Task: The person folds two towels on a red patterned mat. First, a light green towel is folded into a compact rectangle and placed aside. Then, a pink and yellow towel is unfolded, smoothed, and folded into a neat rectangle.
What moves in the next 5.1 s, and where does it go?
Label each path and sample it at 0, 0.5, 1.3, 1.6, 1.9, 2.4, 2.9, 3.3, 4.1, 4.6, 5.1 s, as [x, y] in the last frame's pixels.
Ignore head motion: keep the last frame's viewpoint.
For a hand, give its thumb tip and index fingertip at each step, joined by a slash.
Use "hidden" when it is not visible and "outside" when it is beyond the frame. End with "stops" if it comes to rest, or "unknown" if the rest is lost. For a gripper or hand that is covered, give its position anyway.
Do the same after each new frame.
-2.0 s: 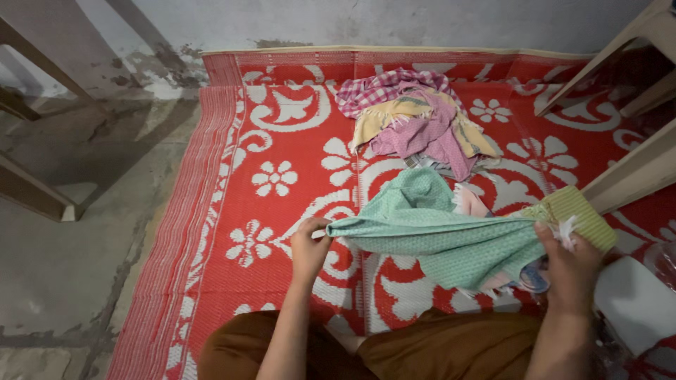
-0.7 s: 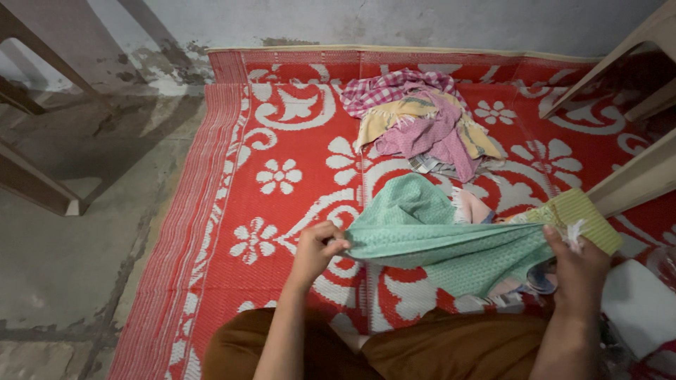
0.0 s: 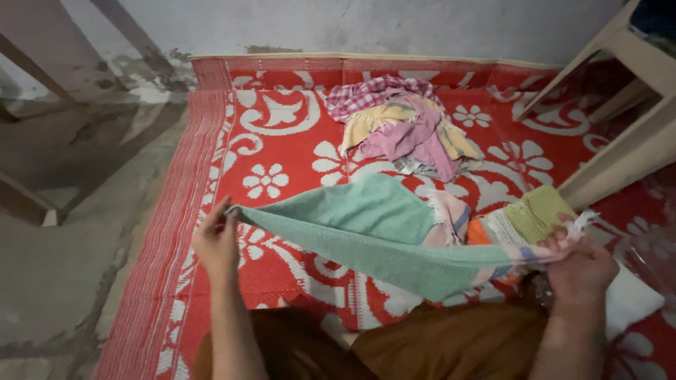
light green towel with pink fringed border: [393, 241] [388, 242] [339, 120] [349, 209] [345, 238] [350, 235] [352, 246] [357, 258] [353, 250] [354, 257] [340, 253]
left hand: [238, 211]/[229, 196] [172, 201]/[173, 196] [86, 90]/[86, 85] [167, 252]/[178, 250] [211, 268]/[212, 270] [235, 273]/[225, 270] [226, 255]/[217, 261] [266, 212]/[251, 196] [241, 190]/[247, 181] [267, 262]/[262, 249] [202, 302]/[203, 293]
right hand: [577, 237]/[564, 220] [586, 232]/[595, 224] [591, 100]/[600, 95] [535, 237]/[531, 231] [495, 266]/[497, 267] [458, 263]/[467, 259] [468, 254]/[470, 256] [427, 201]/[419, 186] [446, 181]/[442, 171] [431, 260]/[433, 246] [467, 293]/[472, 285]

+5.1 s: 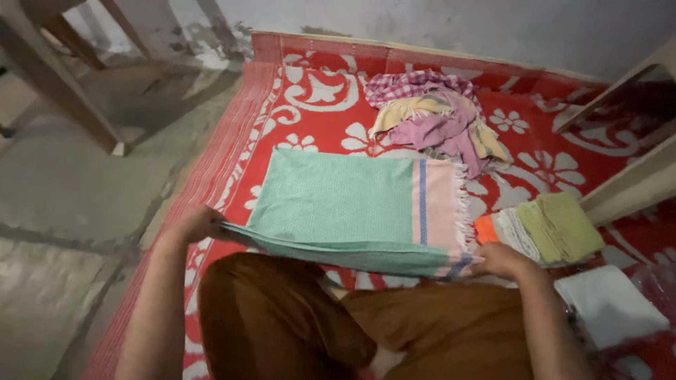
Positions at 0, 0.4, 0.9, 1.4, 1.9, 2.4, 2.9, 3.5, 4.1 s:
light green towel with pink fringed border: [354, 216] [357, 231] [368, 228] [364, 218] [366, 225] [366, 216] [365, 223] [373, 223] [367, 214]
left hand: [225, 236]/[228, 229] [206, 245]/[205, 245] [253, 199]/[249, 202] [269, 165]/[263, 166] [266, 166]/[262, 169] [355, 209]/[349, 195] [291, 187]/[282, 171] [275, 177]/[272, 170] [320, 216]/[316, 205]
right hand: [469, 276]/[476, 271] [495, 287]/[495, 288] [480, 212]/[483, 209] [456, 177]/[465, 173] [464, 190]/[469, 189] [361, 202]/[368, 186] [409, 201]/[423, 185] [414, 259]/[410, 235] [403, 236]/[410, 220]

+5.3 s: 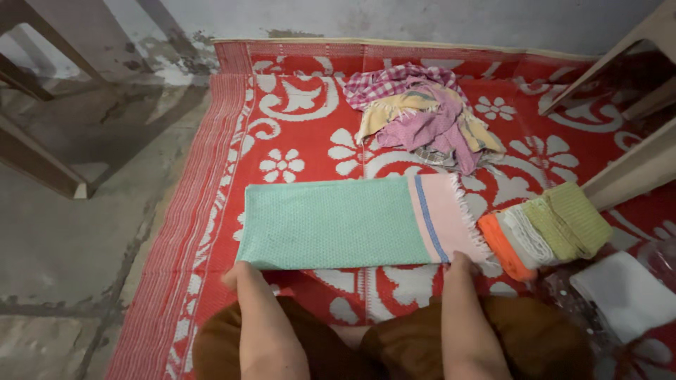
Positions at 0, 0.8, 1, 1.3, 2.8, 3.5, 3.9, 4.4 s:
light green towel with pink fringed border: [359, 223] [356, 235] [356, 234] [352, 230] [355, 239] [358, 247] [357, 235] [362, 232]
left hand: [217, 279]/[247, 291] [231, 230]/[226, 224] [235, 224]/[229, 219] [241, 218]/[224, 220] [274, 225]/[252, 213] [225, 218]/[230, 218] [244, 216]/[232, 209] [265, 247]/[250, 240]
right hand: [464, 246]/[466, 253] [461, 210]/[459, 212] [454, 205]/[450, 207] [448, 212]/[453, 211] [437, 226]/[459, 215] [477, 210]/[473, 214] [466, 214]/[473, 207] [445, 240]/[442, 227]

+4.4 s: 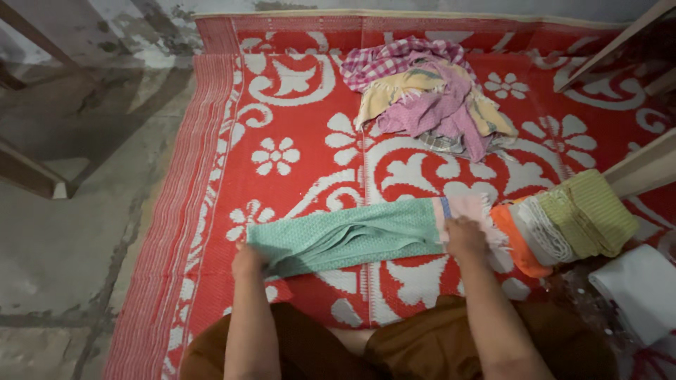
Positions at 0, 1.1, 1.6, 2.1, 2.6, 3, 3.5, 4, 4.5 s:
light green towel with pink fringed border: [364, 235] [357, 239] [367, 241] [362, 241] [358, 242] [364, 242] [364, 244] [345, 248] [337, 249]
left hand: [262, 254]/[246, 246] [332, 259]/[330, 247] [337, 258]/[340, 251] [297, 249]/[292, 247] [298, 238]/[294, 238] [366, 253]/[360, 229] [292, 241]/[271, 228] [235, 245]/[223, 250] [353, 247]/[339, 222]
right hand: [452, 243]/[449, 229] [440, 242]/[436, 241] [370, 257]/[364, 245] [417, 248]/[415, 248] [412, 243]/[407, 242] [368, 253]/[376, 228] [429, 238]/[453, 227] [369, 243]/[382, 221] [380, 244]/[397, 221]

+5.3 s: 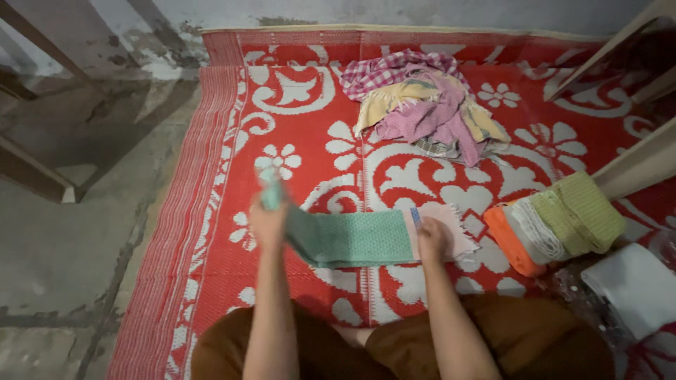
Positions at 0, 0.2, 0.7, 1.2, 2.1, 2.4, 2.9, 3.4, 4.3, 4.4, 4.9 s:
light green towel with pink fringed border: [354, 236] [388, 228] [389, 230] [377, 238] [383, 223] [399, 226] [382, 223] [397, 235] [389, 233] [385, 231] [374, 232]
left hand: [289, 200]/[270, 194] [376, 222]/[363, 200] [361, 268]/[352, 229] [322, 250]/[312, 231] [334, 251]/[319, 229] [352, 255]/[332, 235] [349, 249]/[328, 232] [343, 254]/[337, 238] [340, 254]/[332, 241] [334, 249]/[330, 242] [327, 252]/[314, 235]
right hand: [421, 227]/[425, 216] [435, 226]/[416, 218] [413, 229]/[406, 223] [396, 244]/[398, 236] [428, 226]/[426, 200] [448, 224]/[447, 202] [392, 222]/[394, 188] [447, 244]/[443, 224] [440, 241]/[435, 218] [434, 242]/[432, 219] [413, 237]/[414, 216]

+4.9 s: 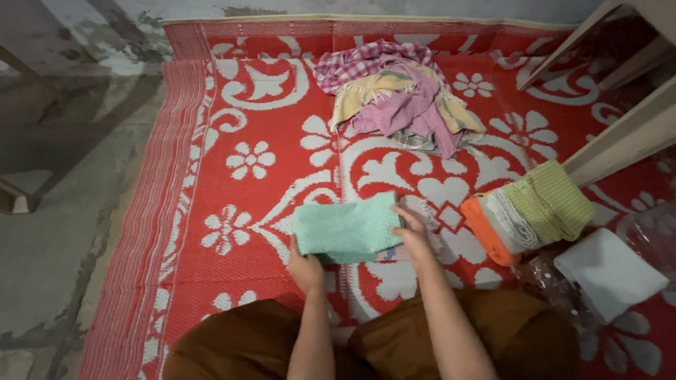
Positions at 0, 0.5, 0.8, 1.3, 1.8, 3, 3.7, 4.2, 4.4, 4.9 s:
light green towel with pink fringed border: [354, 228] [347, 229] [351, 231] [355, 240] [343, 241] [345, 241] [384, 222] [386, 230] [386, 230] [379, 230]
left hand: [307, 251]/[293, 235] [293, 250]/[292, 242] [299, 247]/[296, 243] [295, 259]/[295, 247] [281, 258]/[291, 238] [300, 235]/[267, 238] [391, 230]/[389, 221] [389, 245]/[383, 219] [387, 245]/[382, 219] [324, 235]/[344, 238]
right hand: [393, 230]/[392, 208] [382, 239]/[381, 217] [386, 239]/[380, 219] [332, 253]/[345, 225] [324, 256]/[334, 229] [341, 238]/[357, 215] [395, 213]/[394, 211] [403, 218]/[419, 217] [398, 221]/[409, 222] [385, 259]/[380, 235]

